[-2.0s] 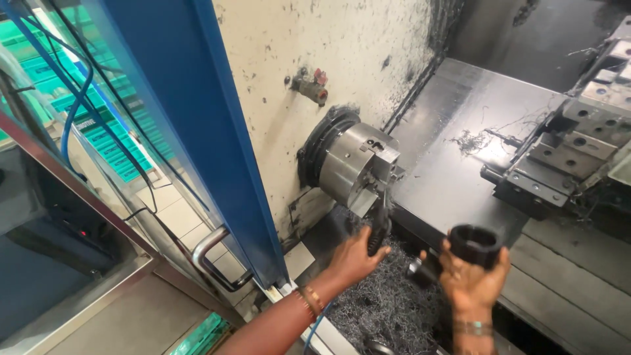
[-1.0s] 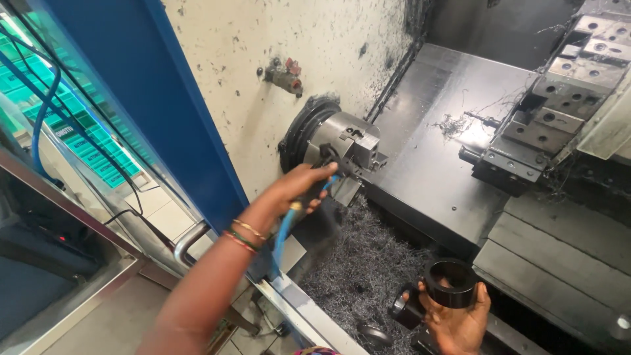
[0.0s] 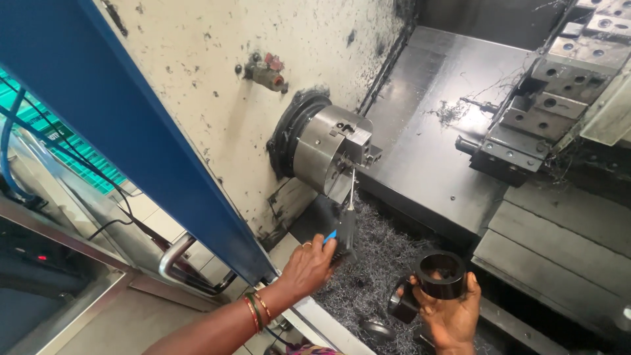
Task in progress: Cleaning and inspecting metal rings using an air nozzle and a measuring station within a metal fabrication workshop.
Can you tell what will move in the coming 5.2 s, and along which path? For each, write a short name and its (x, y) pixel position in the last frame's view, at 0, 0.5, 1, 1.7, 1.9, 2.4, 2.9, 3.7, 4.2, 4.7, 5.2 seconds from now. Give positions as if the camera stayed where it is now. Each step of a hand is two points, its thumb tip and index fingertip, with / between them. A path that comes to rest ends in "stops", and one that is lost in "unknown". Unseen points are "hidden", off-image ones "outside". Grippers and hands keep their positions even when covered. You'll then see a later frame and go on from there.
black air blow gun: (345, 227) (344, 223) (350, 208) (317, 251) (291, 304) (204, 279) (201, 287) (189, 292) (191, 283) (185, 285) (189, 288)
black metal ring: (442, 274) (443, 277) (440, 276) (419, 246) (406, 230) (394, 190) (380, 175) stops
black metal ring: (402, 303) (404, 305) (404, 305) (402, 276) (392, 262) (391, 220) (382, 208) (390, 221) (393, 222) (389, 218) (392, 217)
left hand: (338, 263)/(329, 247) (329, 255)/(329, 236) (345, 234)/(336, 216) (310, 273)/(315, 276) (284, 329)/(287, 309) (215, 284)/(205, 274) (205, 288)/(197, 272) (203, 289)/(194, 275) (202, 279)/(195, 269) (199, 281)/(194, 266) (204, 284)/(197, 270)
right hand: (473, 275)/(434, 263) (475, 276)/(436, 264) (471, 275)/(430, 264) (444, 237)/(414, 233) (431, 224)/(404, 222) (402, 198)/(397, 184) (386, 183)/(388, 171) (380, 182)/(391, 177) (380, 182)/(392, 176) (376, 181)/(386, 175) (376, 181)/(385, 175)

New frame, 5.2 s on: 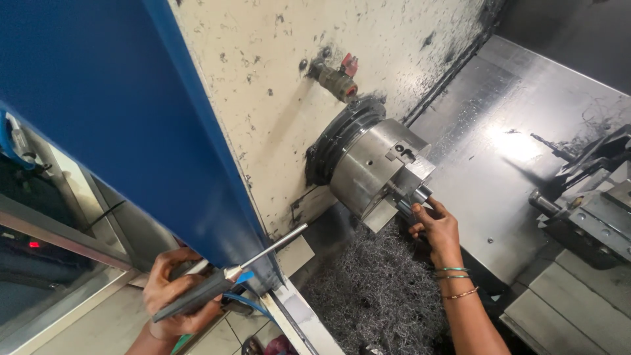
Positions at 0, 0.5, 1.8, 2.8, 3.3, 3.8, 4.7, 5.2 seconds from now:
black air blow gun: (200, 293) (199, 294) (198, 285) (193, 277) (252, 239) (284, 218) (324, 257) outside
black metal ring: (421, 248) (421, 249) (422, 250) outside outside outside hidden hidden
blue sliding machine door with window: (128, 123) (128, 123) (128, 123) (128, 123) (128, 123) (128, 123) (227, 110) (408, 289)
left hand: (216, 290)/(212, 275) (215, 288)/(211, 273) (210, 285)/(206, 270) (206, 288)/(196, 274) unknown
right hand: (413, 206)/(423, 199) (412, 206)/(422, 200) (420, 210)/(421, 205) (417, 354)/outside outside outside outside unknown

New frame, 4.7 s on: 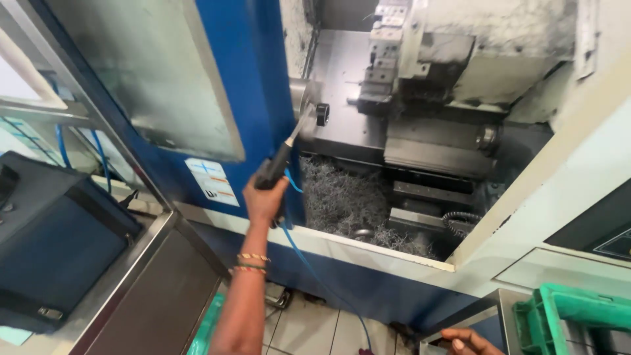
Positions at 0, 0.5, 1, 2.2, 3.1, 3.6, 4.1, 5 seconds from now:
black air blow gun: (275, 167) (436, 238) (389, 276) (386, 268) (416, 336) (406, 330) (387, 318) (393, 299)
black metal ring: hidden hidden hidden (324, 308) (290, 279) (286, 287) (282, 267) (258, 280)
blue sliding machine door with window: (173, 89) (306, 111) (374, 154) stops
left hand: (285, 177)/(268, 164) (428, 256)/(421, 238) (387, 285)/(399, 302) (346, 274)/(363, 264) (314, 255)/(317, 253) (306, 259)/(310, 258) (287, 261)/(290, 258) (274, 292)/(268, 262)

